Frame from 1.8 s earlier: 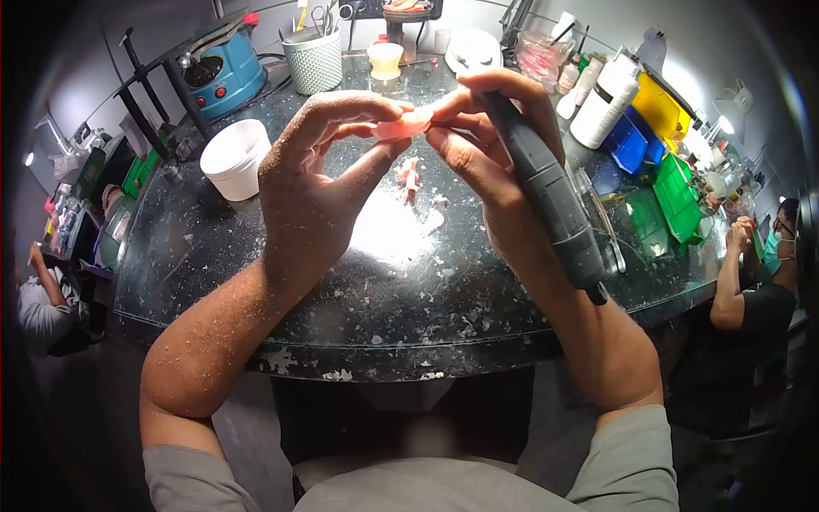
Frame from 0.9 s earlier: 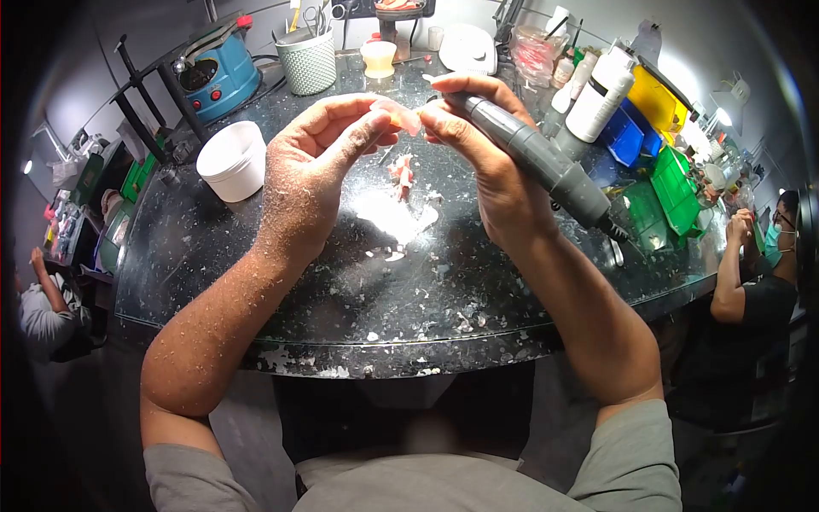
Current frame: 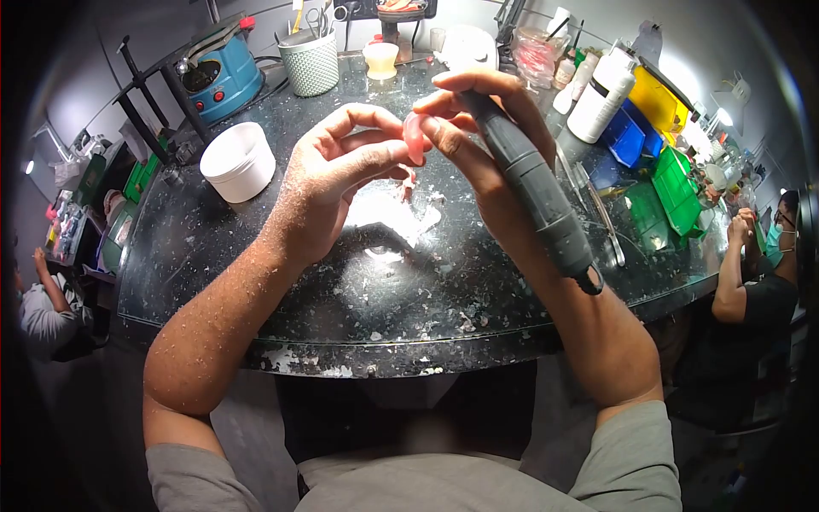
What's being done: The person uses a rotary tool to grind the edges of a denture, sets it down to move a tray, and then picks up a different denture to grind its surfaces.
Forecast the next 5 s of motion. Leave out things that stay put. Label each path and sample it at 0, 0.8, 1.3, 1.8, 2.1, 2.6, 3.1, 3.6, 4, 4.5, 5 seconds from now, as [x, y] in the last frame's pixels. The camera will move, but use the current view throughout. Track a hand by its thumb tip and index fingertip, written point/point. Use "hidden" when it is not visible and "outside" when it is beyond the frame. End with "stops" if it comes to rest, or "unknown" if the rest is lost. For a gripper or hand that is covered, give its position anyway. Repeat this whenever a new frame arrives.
dark gray rotary tool: [535, 187] [499, 201] [523, 189] [510, 204] [508, 210] [505, 204] [493, 218] stops
small pink partial denture: [415, 137] [394, 124] [399, 122] [390, 119] [389, 120] [393, 116] stops
left hand: [395, 142]/[401, 120] [379, 130]/[381, 103] [381, 127]/[381, 106] [371, 121]/[369, 119] [373, 121]/[369, 121] [376, 124]/[370, 120] [377, 127]/[370, 124] [377, 134]/[367, 123] [384, 132]/[373, 123] [383, 133]/[372, 125] [380, 126]/[379, 128]
right hand: [442, 122]/[444, 76] [419, 143]/[425, 95] [428, 122]/[441, 79] [415, 150]/[436, 115] [413, 148]/[435, 118] [403, 163]/[424, 121] [400, 167]/[419, 128] [398, 175]/[418, 133] [401, 167]/[421, 127] [402, 164]/[421, 126] [407, 160]/[428, 120]

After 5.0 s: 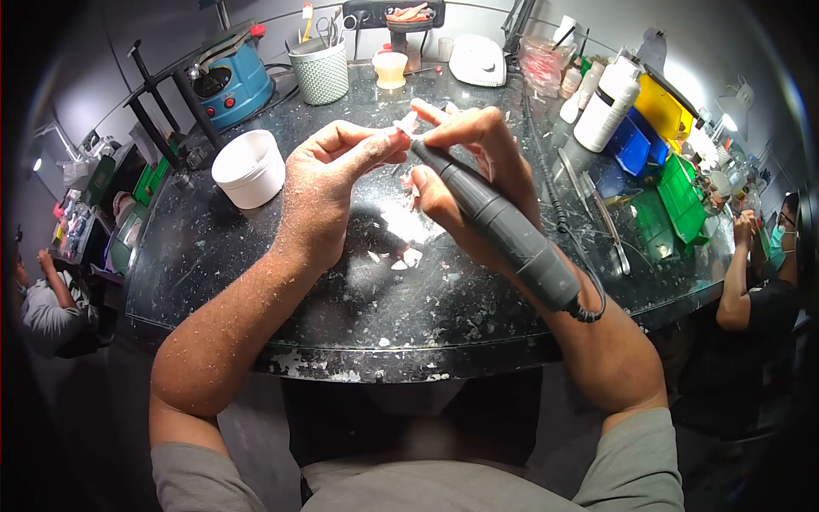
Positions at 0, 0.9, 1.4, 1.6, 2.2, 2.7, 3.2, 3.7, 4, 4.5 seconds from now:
dark gray rotary tool: [502, 228] [513, 203] [513, 174] [516, 161] [501, 185] [589, 128] [576, 127] [568, 135] [589, 103] hidden
small pink partial denture: [406, 125] [417, 125] [446, 191] hidden hidden hidden [509, 121] [486, 143] stops
left hand: [391, 137]/[390, 139] [427, 168]/[425, 154] [393, 128]/[392, 117] [414, 383]/[478, 285] [387, 490]/[514, 372] [428, 498]/[524, 387] [426, 487]/[510, 384] [410, 161]/[414, 177] [411, 190]/[406, 149] [399, 170]/[401, 173]
right hand: [417, 171]/[437, 132] [434, 141]/[442, 104] [436, 131]/[445, 110] [448, 142]/[455, 124] [437, 197]/[434, 166] [531, 109]/[545, 98] [525, 112]/[532, 102] [517, 102]/[520, 93] [549, 100]/[548, 131] [527, 132]/[560, 118]

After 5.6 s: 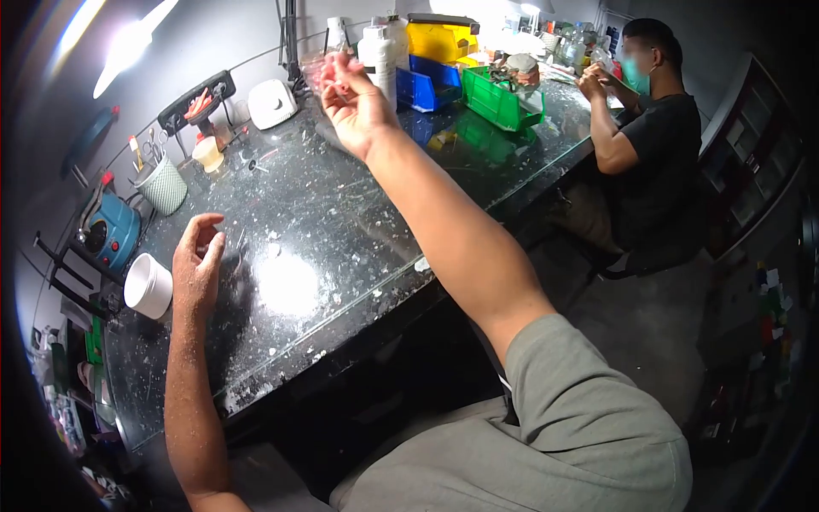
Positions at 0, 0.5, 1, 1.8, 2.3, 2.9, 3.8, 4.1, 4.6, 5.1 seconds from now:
dark gray rotary tool: hidden [342, 144] [342, 144] [342, 144] [342, 144] [330, 132] [308, 109] [295, 183] [305, 186] [304, 184]
small pink partial denture: [338, 77] [583, 84] hidden hidden hidden hidden hidden hidden hidden hidden
cluster of pink denture pieces: [342, 87] [584, 93] hidden hidden hidden hidden hidden hidden hidden hidden
larger pink denture with white teeth: hidden hidden hidden hidden [540, 33] [283, 160] [217, 196] stops
left hand: [221, 237]/[222, 219] [285, 239]/[263, 193] [434, 226]/[414, 186] [435, 219]/[415, 186] [439, 218]/[419, 178] [296, 167]/[282, 148] [224, 206]/[211, 185] [218, 200]/[220, 191] stops
right hand: [340, 59]/[341, 58] [580, 82]/[577, 77] [544, 65]/[536, 69] [534, 63]/[536, 61] [536, 33]/[538, 31] [284, 124]/[270, 113] [280, 111]/[282, 119] [235, 188]/[234, 167] [241, 191]/[239, 172] [239, 192]/[238, 176]

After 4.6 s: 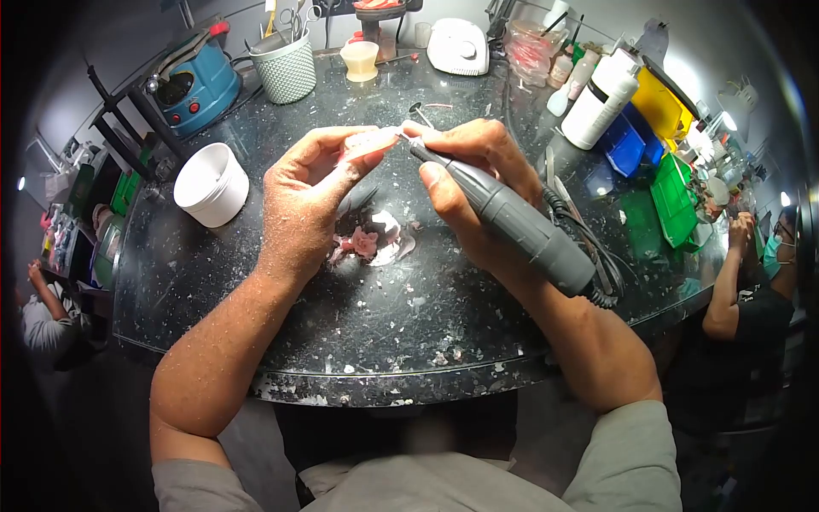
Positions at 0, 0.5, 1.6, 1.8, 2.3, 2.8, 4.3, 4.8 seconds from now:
dark gray rotary tool: [514, 220] [514, 217] [512, 220] [513, 220] [512, 220] [506, 226] [494, 234] [483, 238]
right hand: [424, 170]/[437, 141] [422, 169]/[430, 144] [421, 171]/[432, 145] [419, 172]/[430, 147] [419, 174]/[428, 148] [413, 182]/[421, 150] [401, 195]/[409, 158] [394, 197]/[400, 166]

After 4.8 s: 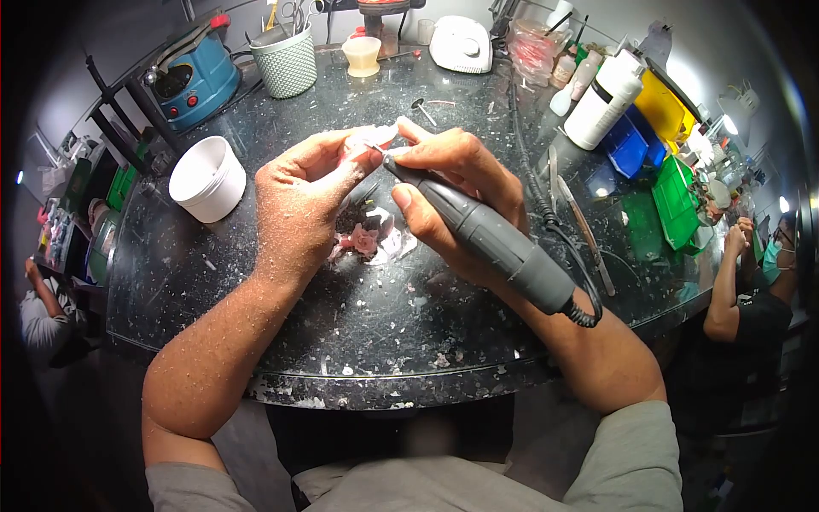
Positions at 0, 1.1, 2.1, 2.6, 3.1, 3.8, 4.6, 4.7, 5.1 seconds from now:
dark gray rotary tool: [489, 237] [489, 240] [507, 232] [500, 242] [498, 241] [498, 240] [494, 238] [497, 235] [501, 238]
right hand: [398, 193]/[405, 160] [404, 190]/[402, 161] [418, 176]/[429, 138] [409, 189]/[421, 153] [408, 190]/[419, 148] [413, 186]/[422, 149] [413, 187]/[412, 157] [413, 184]/[416, 153] [413, 186]/[418, 151]

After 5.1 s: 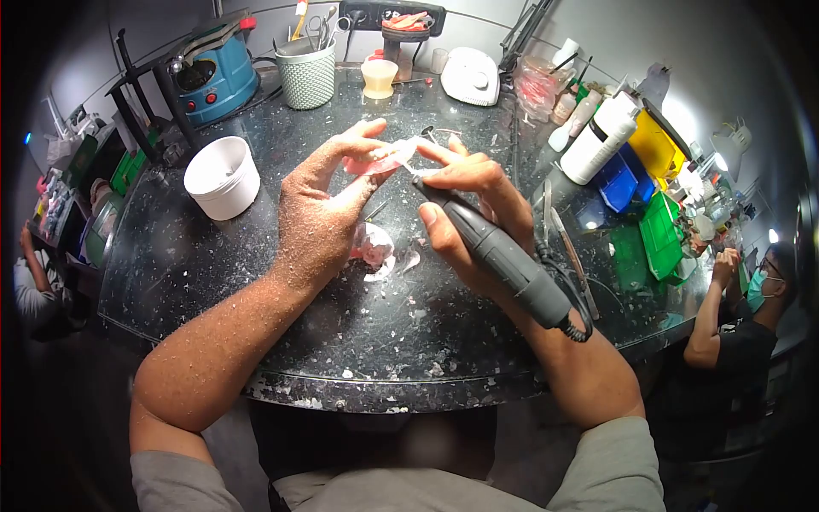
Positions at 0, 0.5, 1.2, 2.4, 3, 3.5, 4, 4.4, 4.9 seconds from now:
dark gray rotary tool: [502, 257] [490, 260] [487, 265] [498, 256] [502, 256] [517, 248] stops
right hand: [427, 207]/[436, 176] [422, 211]/[428, 182] [414, 219]/[418, 186] [429, 205]/[436, 175] [432, 199]/[441, 168] [444, 191]/[460, 163] [441, 195]/[452, 168] [442, 193]/[457, 167] [438, 198]/[450, 170]

